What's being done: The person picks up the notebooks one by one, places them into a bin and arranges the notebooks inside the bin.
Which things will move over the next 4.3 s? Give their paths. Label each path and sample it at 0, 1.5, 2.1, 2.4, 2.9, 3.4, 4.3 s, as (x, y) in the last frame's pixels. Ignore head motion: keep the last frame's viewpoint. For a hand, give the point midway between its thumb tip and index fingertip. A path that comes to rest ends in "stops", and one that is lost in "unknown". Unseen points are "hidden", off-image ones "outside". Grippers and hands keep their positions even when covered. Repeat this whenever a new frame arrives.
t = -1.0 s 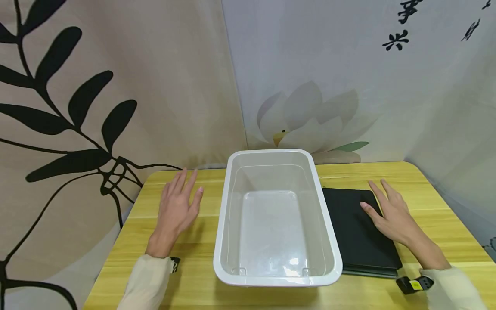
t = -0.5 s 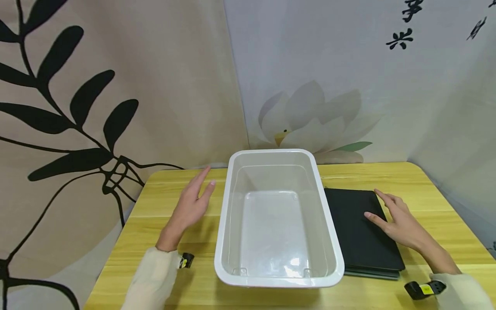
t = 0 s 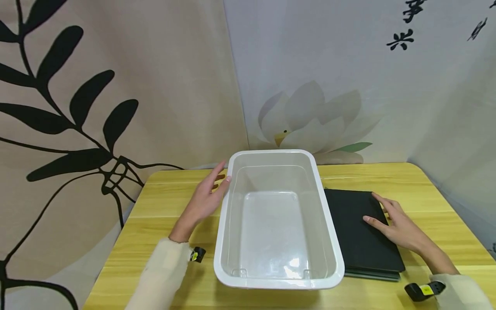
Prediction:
black hardcover notebook: (359, 228) (359, 228) (358, 228) (359, 229) (363, 227) (365, 226) (369, 225)
left hand: (224, 169) (238, 166) stops

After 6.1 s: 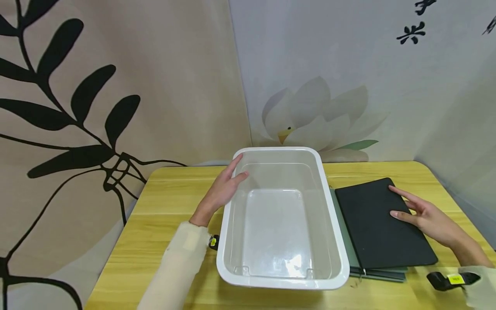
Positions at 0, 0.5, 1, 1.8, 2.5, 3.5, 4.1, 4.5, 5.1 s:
black hardcover notebook: (381, 223) (380, 221) (381, 220) (381, 216) (388, 201) (393, 188) (395, 179) (394, 174) (388, 169)
right hand: (385, 196) (384, 194) (384, 191) (384, 187) (396, 171) (404, 158) (408, 150) (408, 143) (401, 136)

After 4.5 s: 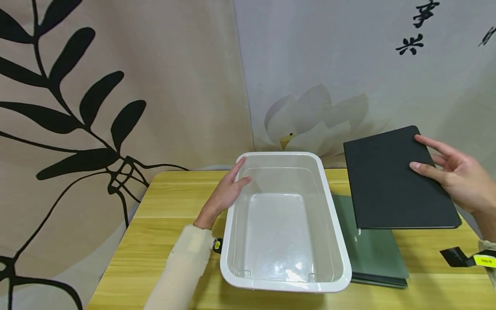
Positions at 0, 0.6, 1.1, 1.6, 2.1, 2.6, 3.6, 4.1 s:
black hardcover notebook: (394, 180) (388, 175) (378, 171) (373, 170) (365, 170) (357, 169) (329, 175) (319, 178)
right hand: (408, 150) (401, 143) (392, 140) (385, 138) (375, 139) (367, 137) (335, 141) (323, 144)

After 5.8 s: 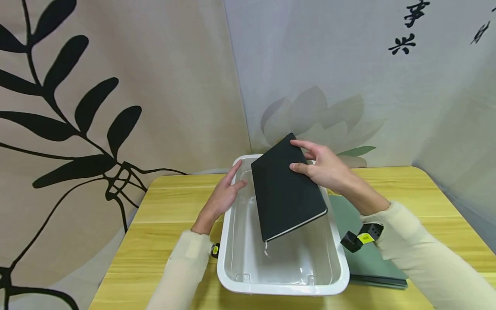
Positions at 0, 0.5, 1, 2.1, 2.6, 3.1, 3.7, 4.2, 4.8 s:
black hardcover notebook: (284, 187) (278, 190) (273, 194) (267, 204) (265, 208) (264, 211) (264, 214) (263, 218) (262, 221)
right hand: (285, 154) (279, 158) (274, 161) (266, 176) (266, 180) (265, 184) (266, 188) (264, 194) (263, 198)

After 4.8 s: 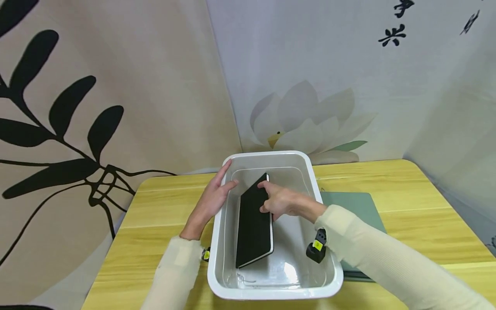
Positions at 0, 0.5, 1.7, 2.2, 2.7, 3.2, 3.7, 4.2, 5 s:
black hardcover notebook: (254, 221) (254, 223) (258, 225) (259, 226) (260, 226) (262, 226) (263, 226) (263, 227) (265, 232)

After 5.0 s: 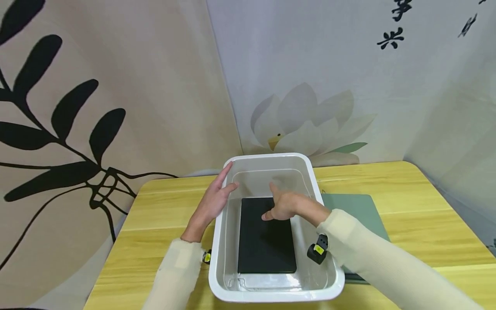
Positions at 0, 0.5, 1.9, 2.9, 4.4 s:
right hand: (262, 199) (257, 195) (276, 176) (338, 189) (371, 202)

